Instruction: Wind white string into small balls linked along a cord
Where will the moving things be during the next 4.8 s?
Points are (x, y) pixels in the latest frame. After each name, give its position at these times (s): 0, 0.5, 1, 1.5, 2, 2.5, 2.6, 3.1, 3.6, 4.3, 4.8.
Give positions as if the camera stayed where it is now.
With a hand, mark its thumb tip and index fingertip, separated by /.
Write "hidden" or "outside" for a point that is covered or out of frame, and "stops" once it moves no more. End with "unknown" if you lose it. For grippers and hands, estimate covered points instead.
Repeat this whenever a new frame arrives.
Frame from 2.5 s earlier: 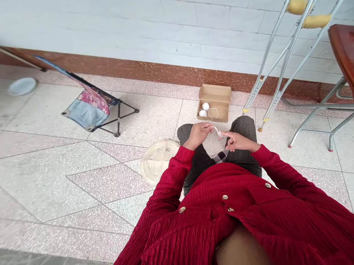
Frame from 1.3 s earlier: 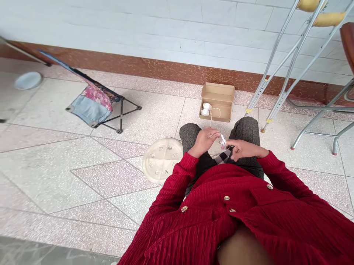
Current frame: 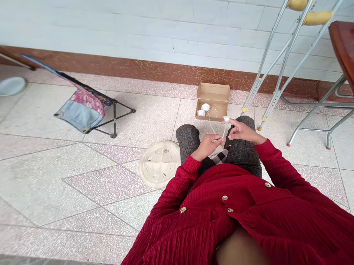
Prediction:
white string wound into a ball: (226, 120) (228, 118) (228, 118) (227, 117) (229, 117) (228, 117) (226, 121) (226, 122) (229, 120) (224, 130) (224, 127)
left hand: (224, 138)/(222, 145) (226, 137)/(225, 143) (226, 136)/(225, 143) (224, 136)/(223, 142) (225, 136)/(224, 143) (225, 135)/(224, 141) (225, 135)/(224, 140) (225, 135)/(224, 140) (225, 135)/(225, 141) (221, 131)/(220, 138) (219, 128)/(220, 121)
right hand: (229, 141)/(221, 124) (229, 140)/(222, 121) (230, 140)/(222, 122) (230, 139)/(221, 121) (231, 139)/(223, 123) (232, 138)/(223, 122) (229, 141)/(222, 127) (229, 141)/(222, 128) (231, 141)/(223, 126) (225, 145)/(220, 136) (225, 130)/(225, 134)

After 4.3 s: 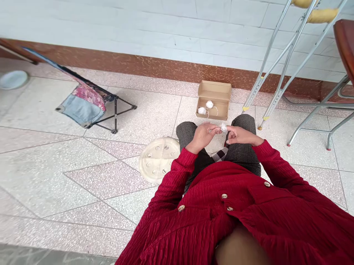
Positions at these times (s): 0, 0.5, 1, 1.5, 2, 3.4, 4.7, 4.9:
left hand: (220, 129)/(219, 135) (219, 125)/(220, 119) (224, 134)/(226, 126) (220, 126)/(220, 124) (221, 126)/(221, 122) (222, 126)/(222, 133) (221, 130)/(220, 137) (220, 125)/(220, 131)
right hand: (225, 143)/(220, 134) (225, 128)/(225, 132) (223, 132)/(224, 137) (221, 129)/(222, 124) (223, 127)/(222, 123) (226, 127)/(226, 123) (223, 125)/(226, 123) (224, 133)/(224, 131)

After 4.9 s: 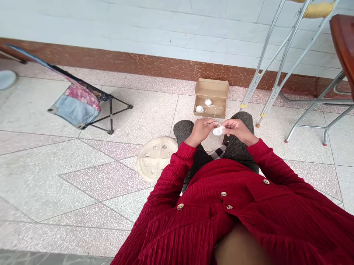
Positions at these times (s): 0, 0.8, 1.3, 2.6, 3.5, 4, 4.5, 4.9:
white string wound into a ball: (218, 131) (227, 113) (224, 122) (222, 125) (219, 128) (219, 127) (221, 121) (216, 132)
left hand: (218, 123)/(217, 129) (224, 133)/(222, 141) (221, 126)/(219, 134) (220, 124)/(220, 131) (220, 121)/(219, 127) (220, 126)/(220, 125) (219, 133)/(220, 136) (216, 123)/(217, 126)
right hand: (221, 131)/(222, 128) (230, 115)/(231, 114) (227, 123)/(226, 122) (225, 125)/(225, 123) (221, 129)/(220, 122) (220, 129)/(219, 125) (223, 124)/(224, 121) (219, 135)/(219, 129)

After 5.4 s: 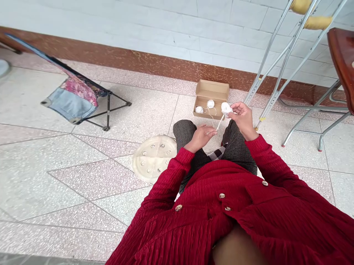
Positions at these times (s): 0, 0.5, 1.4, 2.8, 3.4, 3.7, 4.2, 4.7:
white string wound into a ball: (226, 108) (218, 133) (222, 125) (219, 139) (225, 117) (219, 136) (229, 111) (218, 135)
left hand: (218, 132)/(217, 134) (215, 124)/(217, 127) (217, 125)/(218, 131) (219, 128)/(219, 132) (222, 137)/(221, 143) (217, 130)/(218, 133) (221, 136)/(220, 142) (217, 126)/(217, 132)
right hand: (226, 113)/(231, 109) (220, 136)/(222, 130) (223, 129)/(226, 122) (222, 142)/(220, 133) (227, 122)/(227, 117) (223, 139)/(220, 135) (228, 117)/(231, 112) (221, 141)/(220, 134)

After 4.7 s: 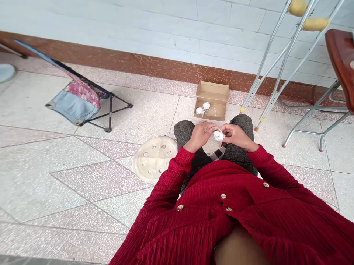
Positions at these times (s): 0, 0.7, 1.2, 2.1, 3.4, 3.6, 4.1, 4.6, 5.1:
white string wound into a ball: (218, 135) (220, 120) (220, 124) (222, 122) (219, 125) (217, 130) (220, 118) (218, 127) (219, 123)
right hand: (221, 141)/(220, 134) (223, 124)/(220, 119) (220, 131)/(221, 122) (221, 128)/(222, 115) (221, 129)/(215, 120) (217, 136)/(214, 120) (223, 122)/(218, 115) (219, 131)/(218, 123) (222, 126)/(219, 122)

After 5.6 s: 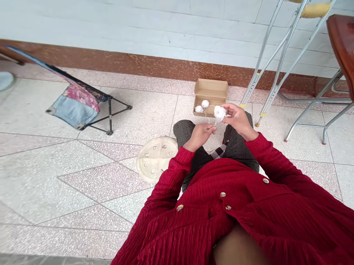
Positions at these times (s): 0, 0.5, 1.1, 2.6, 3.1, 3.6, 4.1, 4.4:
white string wound into a ball: (220, 113) (216, 132) (219, 117) (217, 120) (215, 115) (213, 124) (211, 125) (214, 120)
left hand: (215, 128)/(215, 135) (215, 123)/(215, 127) (218, 133)/(217, 137) (213, 114)/(213, 120) (212, 122)/(213, 125) (211, 116)/(212, 121) (207, 112)/(208, 119) (212, 116)/(212, 124)
right hand: (218, 119)/(218, 108) (219, 134)/(215, 130) (222, 120)/(219, 114) (219, 123)/(217, 116) (217, 117)/(214, 113) (215, 126)/(217, 117) (213, 123)/(213, 120) (217, 118)/(216, 115)

